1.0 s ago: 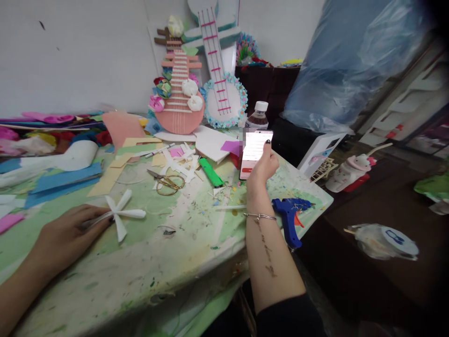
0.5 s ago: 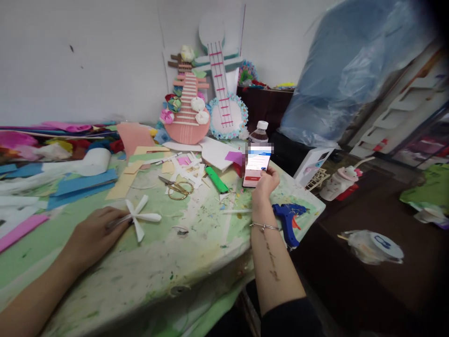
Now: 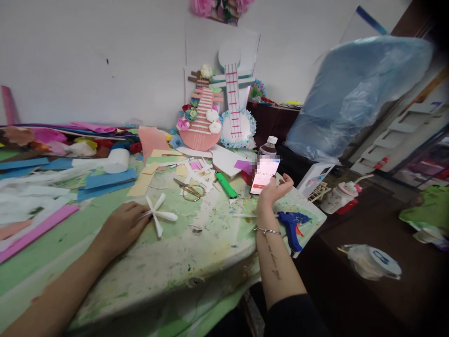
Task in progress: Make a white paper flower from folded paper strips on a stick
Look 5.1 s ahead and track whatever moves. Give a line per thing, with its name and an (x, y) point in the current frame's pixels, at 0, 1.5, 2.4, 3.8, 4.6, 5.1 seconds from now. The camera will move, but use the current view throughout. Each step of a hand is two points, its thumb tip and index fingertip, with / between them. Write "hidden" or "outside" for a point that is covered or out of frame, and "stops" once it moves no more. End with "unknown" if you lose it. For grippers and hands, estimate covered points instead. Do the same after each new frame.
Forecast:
white folded paper flower: (155, 213) (157, 198) (159, 201) (152, 200) stops
gold-handled scissors: (189, 189) (189, 189) (189, 189) (187, 189) (172, 200) (172, 200)
left hand: (150, 214)/(150, 214) (155, 199)/(151, 204) (156, 203)/(163, 203) (147, 192)/(151, 193) stops
right hand: (273, 180)/(281, 174) (224, 184)/(226, 178) (209, 183)/(209, 183) (185, 197)/(188, 190) (168, 208)/(177, 205) (169, 208)/(177, 205)

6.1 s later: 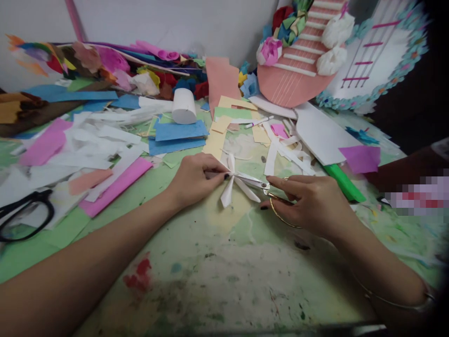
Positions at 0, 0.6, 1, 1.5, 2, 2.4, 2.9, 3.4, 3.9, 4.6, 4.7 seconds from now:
white folded paper flower: (232, 178) (231, 178) (232, 179) (233, 181) (234, 179) (235, 180) (237, 180) (235, 184) (235, 187) (243, 186) (241, 183)
gold-handled scissors: (270, 190) (265, 187) (263, 187) (262, 186) (275, 173) (286, 170) (296, 176) stops
left hand: (228, 174)/(232, 176) (228, 165)/(227, 172) (232, 166)/(225, 171) (232, 167)/(226, 173) (219, 157)/(216, 159) (227, 169)/(224, 178) (231, 173)/(232, 179) (230, 177)/(230, 181) (232, 176)/(232, 181) (266, 187)/(256, 184) (260, 183)/(252, 178)
right hand: (268, 198)/(267, 186) (267, 193)/(265, 185) (268, 191)/(263, 183) (267, 192)/(261, 181) (275, 183)/(274, 173) (297, 177)/(291, 172) (244, 182)/(241, 179) (246, 180)/(242, 185) (248, 180)/(243, 185) (261, 179)/(251, 187) (272, 175)/(260, 180)

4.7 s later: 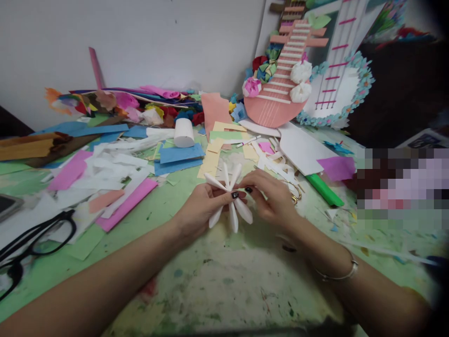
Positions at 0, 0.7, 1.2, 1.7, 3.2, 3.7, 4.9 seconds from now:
white folded paper flower: (230, 195) (223, 188) (227, 185) (215, 171) stops
gold-handled scissors: (292, 191) (285, 183) (282, 180) (271, 196) (265, 200) (263, 210) (261, 211)
left hand: (243, 193)/(240, 190) (223, 191)/(232, 178) (225, 185)/(226, 175) (220, 178)/(210, 170) (223, 178)/(211, 173) (221, 178)/(210, 176) (217, 180)/(211, 175)

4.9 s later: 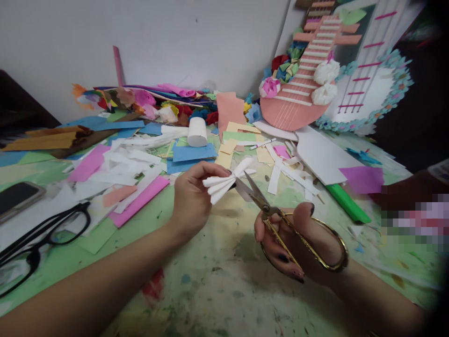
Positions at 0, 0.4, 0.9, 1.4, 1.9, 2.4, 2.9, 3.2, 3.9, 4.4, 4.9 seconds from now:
white folded paper flower: (232, 178) (232, 179) (233, 184) (233, 184) (233, 183) (233, 182) (232, 178) (214, 173) (235, 200) (251, 205) (249, 213)
gold-handled scissors: (284, 225) (284, 225) (281, 226) (280, 223) (280, 222) (279, 222) (297, 206) (310, 196) (289, 189) stops
left hand: (232, 185)/(227, 179) (237, 187)/(228, 180) (234, 186)/(230, 183) (234, 186)/(232, 184) (233, 187)/(231, 185) (235, 186)/(232, 184) (236, 182)/(226, 175) (218, 171)/(216, 170) (242, 189)/(251, 183) (252, 207)/(235, 168) (243, 212)/(248, 213)
right hand: (293, 201)/(261, 241) (298, 201)/(262, 245) (289, 199)/(259, 244) (290, 192)/(261, 241) (291, 192)/(263, 239) (295, 193)/(265, 240) (298, 196)/(272, 212) (295, 190)/(283, 196) (253, 218)/(253, 213) (263, 212)/(259, 216) (258, 216)/(252, 212)

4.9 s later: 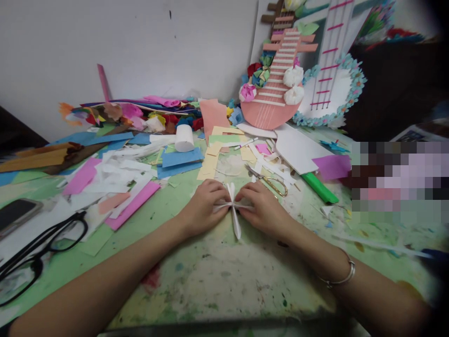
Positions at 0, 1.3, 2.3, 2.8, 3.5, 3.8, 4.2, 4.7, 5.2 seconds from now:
left hand: (227, 205)/(231, 205) (226, 202)/(233, 202) (234, 211)/(238, 213) (233, 208)/(238, 204) (228, 204)/(232, 204) (229, 206)/(234, 207) (232, 206)/(235, 205) (231, 203)/(234, 204) (228, 200)/(234, 192)
right hand: (241, 207)/(236, 204) (240, 205)/(232, 196) (243, 211)/(240, 213) (238, 207)/(238, 210) (239, 203)/(236, 203) (242, 205)/(238, 206) (244, 206)/(240, 203) (244, 202)/(246, 203) (250, 206)/(243, 193)

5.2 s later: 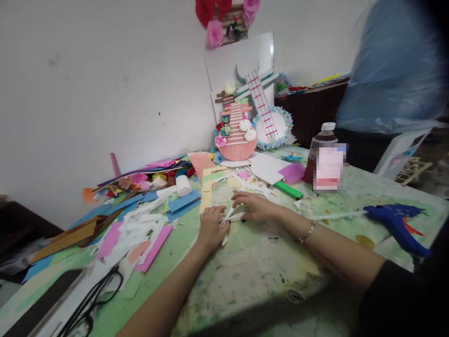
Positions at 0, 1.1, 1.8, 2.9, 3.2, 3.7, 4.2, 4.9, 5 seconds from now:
white folded paper flower: (229, 219) (232, 218) (232, 216) (219, 212) (224, 222) (231, 232) (228, 229) (224, 218) (226, 217)
left hand: (226, 220)/(229, 212) (230, 219)/(233, 217) (226, 221)/(228, 218) (220, 209)/(221, 207) (227, 219)/(230, 214) (232, 230)/(239, 225) (227, 225)/(229, 222) (221, 216)/(225, 211) (221, 216)/(225, 211)
right hand: (243, 219)/(234, 210) (241, 217)/(235, 219) (242, 212)/(239, 217) (232, 205)/(225, 198) (232, 203)/(226, 200) (228, 219)/(229, 218) (231, 220)/(233, 224) (233, 212)/(227, 213) (234, 210)/(229, 210)

